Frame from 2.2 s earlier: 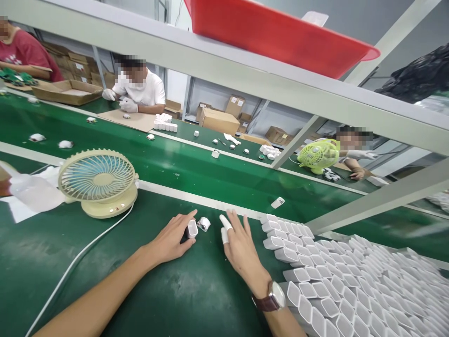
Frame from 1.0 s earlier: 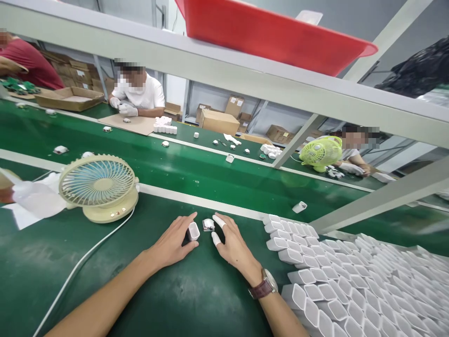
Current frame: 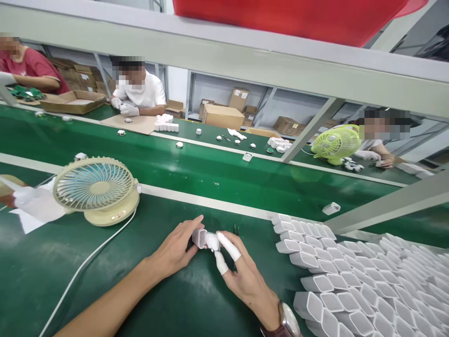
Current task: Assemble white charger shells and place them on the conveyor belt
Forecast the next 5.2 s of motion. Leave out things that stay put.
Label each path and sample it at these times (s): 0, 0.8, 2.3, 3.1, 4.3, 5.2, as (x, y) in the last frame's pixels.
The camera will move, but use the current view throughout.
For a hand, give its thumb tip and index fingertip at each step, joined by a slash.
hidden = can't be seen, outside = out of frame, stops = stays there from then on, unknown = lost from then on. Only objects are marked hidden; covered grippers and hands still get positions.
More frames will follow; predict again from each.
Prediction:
white charger shell: (199, 238) (200, 240) (212, 243) (211, 244) (212, 234) (218, 205)
left hand: (195, 241)/(202, 215) (199, 245)/(205, 219) (204, 250)/(209, 248) (209, 251)/(207, 228) (200, 239)/(207, 237) (213, 207)/(212, 198)
right hand: (222, 252)/(218, 231) (219, 257)/(216, 235) (218, 256)/(209, 239) (209, 257)/(210, 236) (224, 242)/(221, 231) (221, 241)/(219, 234)

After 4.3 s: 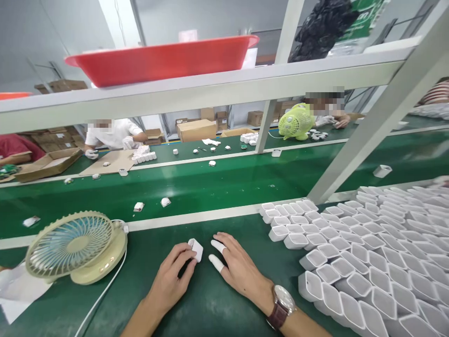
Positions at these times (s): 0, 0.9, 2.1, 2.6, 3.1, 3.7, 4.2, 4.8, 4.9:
white charger shell: (196, 250) (210, 220) (256, 196) stops
white charger shell: hidden hidden (239, 237) (186, 252) (188, 253) (187, 251) stops
charger circuit module: (139, 207) (139, 207) (139, 207) (139, 207) (139, 207) (190, 209) (189, 255) (203, 255) (203, 256)
left hand: (191, 259)/(197, 255) (198, 222)/(196, 214) (243, 242)/(233, 243) (187, 257)/(195, 241) (192, 257)/(194, 235) (191, 259)/(189, 232) (190, 258)/(187, 231) (190, 257)/(184, 231) (188, 256)/(182, 233)

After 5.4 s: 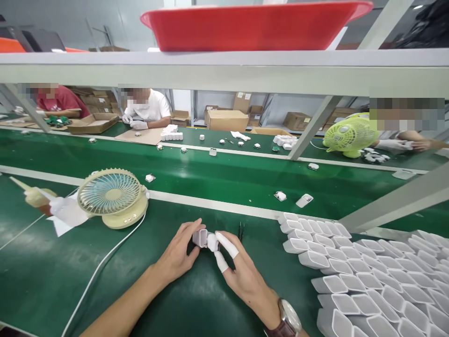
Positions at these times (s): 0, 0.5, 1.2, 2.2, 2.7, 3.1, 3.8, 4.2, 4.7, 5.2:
white charger shell: (200, 238) (199, 239) (201, 243) (208, 242) (209, 241) (208, 246) (208, 246) (207, 248) (207, 244) (201, 245)
left hand: (195, 242)/(201, 218) (198, 246)/(202, 220) (200, 248)/(204, 223) (202, 253)/(207, 248) (204, 251)/(207, 248) (203, 255)/(205, 242) (203, 255)/(206, 242) (204, 251)/(203, 234) (206, 256)/(208, 235) (206, 255)/(206, 239)
right hand: (221, 252)/(216, 231) (220, 254)/(214, 232) (218, 255)/(212, 233) (216, 256)/(207, 243) (217, 254)/(208, 239) (215, 256)/(206, 243) (213, 256)/(209, 247) (212, 262)/(208, 236) (207, 260)/(208, 237) (204, 263)/(202, 241)

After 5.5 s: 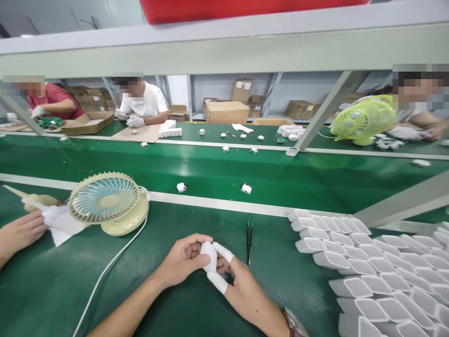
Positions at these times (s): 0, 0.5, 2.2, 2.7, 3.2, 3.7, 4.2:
white charger shell: (208, 256) (208, 227) (265, 197) stops
white charger shell: hidden hidden (293, 265) (199, 228) (195, 230) (199, 230) (201, 232)
charger circuit module: (182, 187) (182, 187) (182, 187) (182, 187) (236, 191) (215, 236) (213, 244)
left hand: (212, 259)/(212, 243) (207, 224)/(199, 209) (292, 276)/(289, 277) (198, 235)/(201, 234) (200, 240)/(198, 216) stops
right hand: (212, 270)/(211, 242) (209, 288)/(198, 269) (198, 291)/(197, 275) (220, 244)/(213, 232) (237, 196)/(230, 189) (218, 238)/(213, 226) (227, 251)/(212, 235)

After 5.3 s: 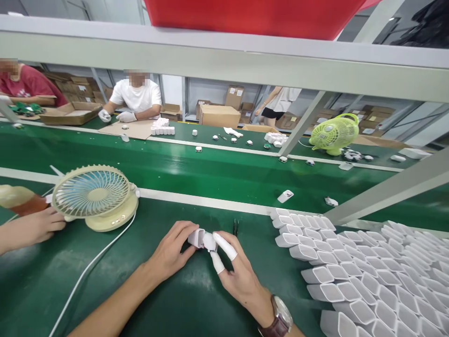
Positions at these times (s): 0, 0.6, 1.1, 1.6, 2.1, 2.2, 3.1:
white charger shell: (196, 238) (198, 242) (200, 245) stops
left hand: (194, 241)/(200, 226) (194, 245)/(203, 231) (200, 253)/(207, 235) (199, 254)/(201, 242) (199, 251)/(203, 246) (199, 251)/(202, 248) (205, 261)/(204, 232)
right hand: (219, 253)/(215, 231) (218, 256)/(211, 235) (212, 258)/(207, 232) (213, 254)/(203, 241) (213, 255)/(203, 243) (214, 254)/(203, 242) (206, 259)/(205, 234)

